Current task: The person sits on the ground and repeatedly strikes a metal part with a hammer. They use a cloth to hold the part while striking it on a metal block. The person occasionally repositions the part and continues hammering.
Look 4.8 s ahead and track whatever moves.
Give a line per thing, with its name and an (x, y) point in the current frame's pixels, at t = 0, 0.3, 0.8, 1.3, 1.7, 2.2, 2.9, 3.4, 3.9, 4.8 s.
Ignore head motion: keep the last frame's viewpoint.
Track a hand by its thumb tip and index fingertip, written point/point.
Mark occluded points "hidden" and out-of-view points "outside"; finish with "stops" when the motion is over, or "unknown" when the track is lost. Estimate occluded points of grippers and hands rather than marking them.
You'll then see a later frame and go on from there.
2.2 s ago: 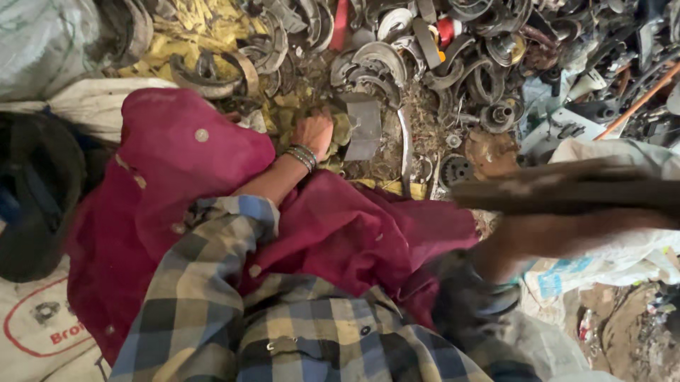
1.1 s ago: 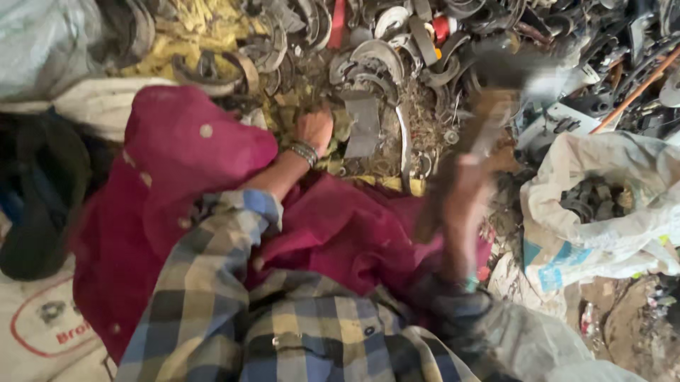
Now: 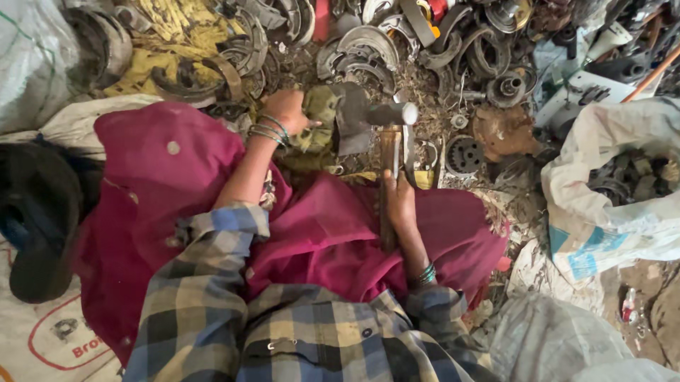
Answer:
olive cloth wrapped around a metal part: (311, 127) (314, 134) (312, 138) (309, 134) (313, 137) (316, 138) (297, 124) (298, 128) (296, 117) (239, 37)
grey hexagonal metal block: (354, 122) (354, 122) (354, 122) (354, 122) (354, 122) (354, 122) (355, 108) (365, 112) (364, 108) (365, 102)
left hand: (319, 125)/(297, 111) (325, 122)/(293, 111) (322, 123)/(292, 118) (304, 123)/(299, 105) (315, 127)/(308, 100) (314, 133)/(301, 117) (266, 89)/(266, 92) (275, 92)/(276, 93) (267, 93)/(267, 76) (202, 36)/outside
right hand: (391, 173)/(389, 180) (386, 177)/(382, 189) (387, 172)/(382, 186) (386, 170)/(382, 184) (386, 171)/(382, 183) (386, 173)/(390, 179) (341, 117)/(370, 80) (378, 106)/(399, 82) (361, 108)/(394, 81) (365, 99)/(385, 59)

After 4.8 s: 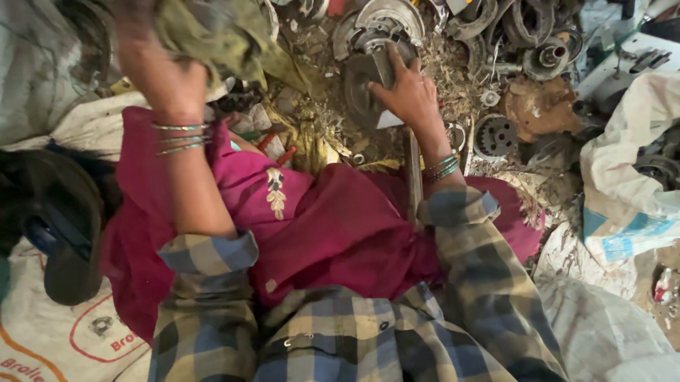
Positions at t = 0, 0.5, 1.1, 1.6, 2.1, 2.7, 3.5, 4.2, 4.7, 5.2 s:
wooden-handled hammer: (414, 170) (414, 170) (414, 170) (416, 164) (420, 158) (447, 142) (674, 190) (678, 166) outside (461, 115)
olive cloth wrapped around a metal part: (223, 37) (302, 102) (310, 103) (319, 111) (317, 109) (316, 105) (324, 109) stops
grey hexagonal metal block: (374, 89) (371, 96) (375, 93) (370, 103) stops
left hand: (182, 40)/outside (290, 98)/(287, 64) (315, 113)/(315, 94) (321, 116)/(320, 100) (316, 112)/(317, 100) (322, 117)/(319, 112) (327, 115)/(328, 112) (327, 109)/(328, 108) stops
right hand: (373, 88)/(394, 40) (352, 103)/(392, 61) (358, 133)/(407, 74) (406, 183)/(415, 171) (418, 167)/(406, 180) (410, 193)/(431, 172) (469, 179)/(478, 159) (456, 160)/(470, 145) (594, 172)/(648, 155) (456, 160)/(449, 169)

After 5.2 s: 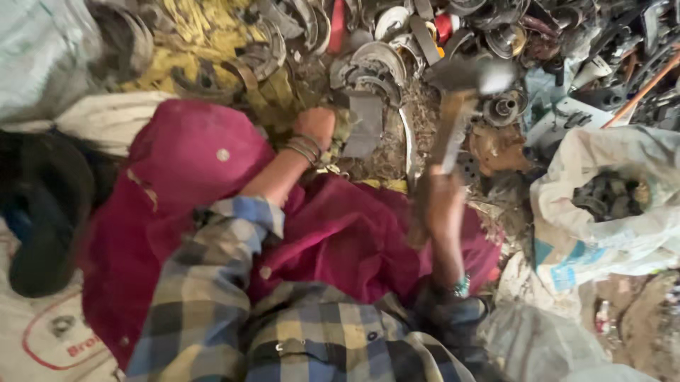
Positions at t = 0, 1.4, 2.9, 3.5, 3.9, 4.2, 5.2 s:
wooden-handled hammer: (450, 127) (472, 135) (568, 117) (449, 144) (636, 198) (426, 147) (635, 185)
right hand: (437, 175)/(430, 184) (442, 179)/(436, 184) (509, 176)/(495, 162) (444, 180)/(432, 188) (476, 176)/(482, 174) (419, 187)/(418, 188) (646, 202)/(616, 173)

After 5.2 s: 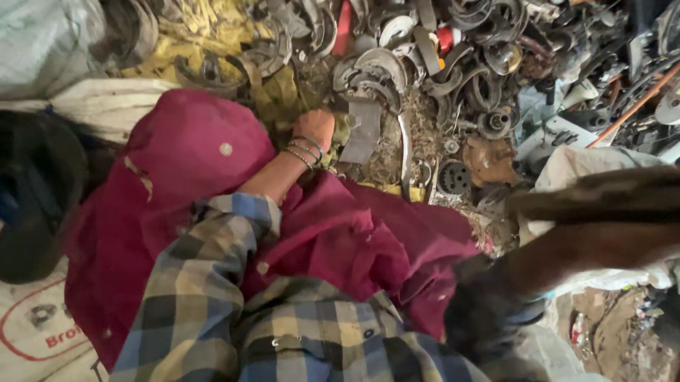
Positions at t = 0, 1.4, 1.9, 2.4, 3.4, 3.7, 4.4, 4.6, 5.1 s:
wooden-handled hammer: (622, 202) (605, 178) (406, 151) (603, 199) (421, 147) (629, 195) (614, 192) (602, 213) (513, 138)
right hand: (632, 217)/(604, 190) (566, 176)/(559, 167) (401, 185)/(404, 183) (441, 185)/(448, 185) (416, 181)/(416, 190) (559, 187)/(558, 181) (613, 200)/(610, 176) (527, 198)/(552, 200) (471, 192)/(455, 188)

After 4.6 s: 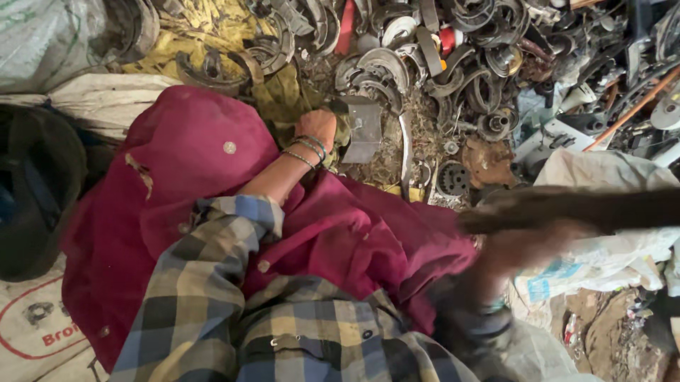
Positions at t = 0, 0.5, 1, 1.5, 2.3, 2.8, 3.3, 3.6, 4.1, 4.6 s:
wooden-handled hammer: (606, 210) (515, 135) (403, 158) (577, 167) (452, 158) (389, 155) (393, 154) (390, 154) (407, 156) (593, 151)
left hand: (324, 123)/(324, 124) (324, 121)/(323, 123) (320, 126)/(320, 124) (317, 130)/(318, 126) (318, 131)/(318, 125) (320, 127)/(311, 116) stops
right hand: (530, 195)/(555, 197) (473, 190)/(456, 186) (396, 186)/(398, 189) (447, 192)/(443, 195) (413, 184)/(420, 190) (387, 186)/(394, 189) (390, 189)/(388, 190) (382, 189)/(386, 187) (396, 177)/(398, 175) (501, 118)/(519, 109)

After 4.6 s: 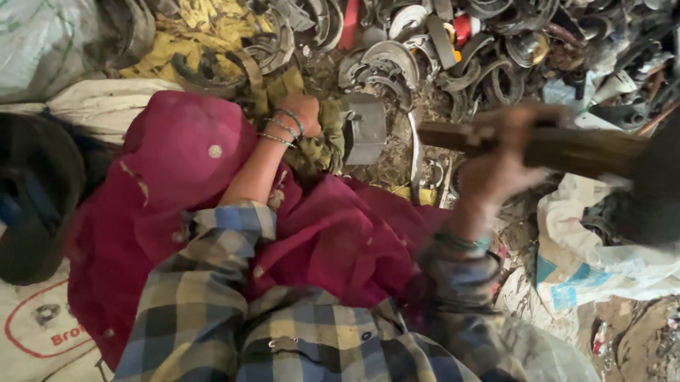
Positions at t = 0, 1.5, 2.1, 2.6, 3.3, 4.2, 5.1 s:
wooden-handled hammer: (595, 157) (468, 159) (444, 148) (378, 168) (444, 177) (438, 176) (550, 219)
olive cloth wrapped around a metal part: (317, 132) (318, 132) (317, 131) (317, 140) (349, 133) (364, 144) (355, 143)
left hand: (313, 128)/(307, 118) (321, 131)/(312, 119) (313, 121)/(312, 116) (317, 113)/(315, 112) (338, 126)/(339, 98) (354, 141)/(347, 120) (346, 136)/(347, 121)
right hand: (494, 120)/(514, 110) (432, 188)/(436, 172) (430, 177)/(432, 169) (373, 177)/(388, 169) (432, 191)/(428, 185) (427, 190)/(433, 181) (487, 229)/(486, 209)

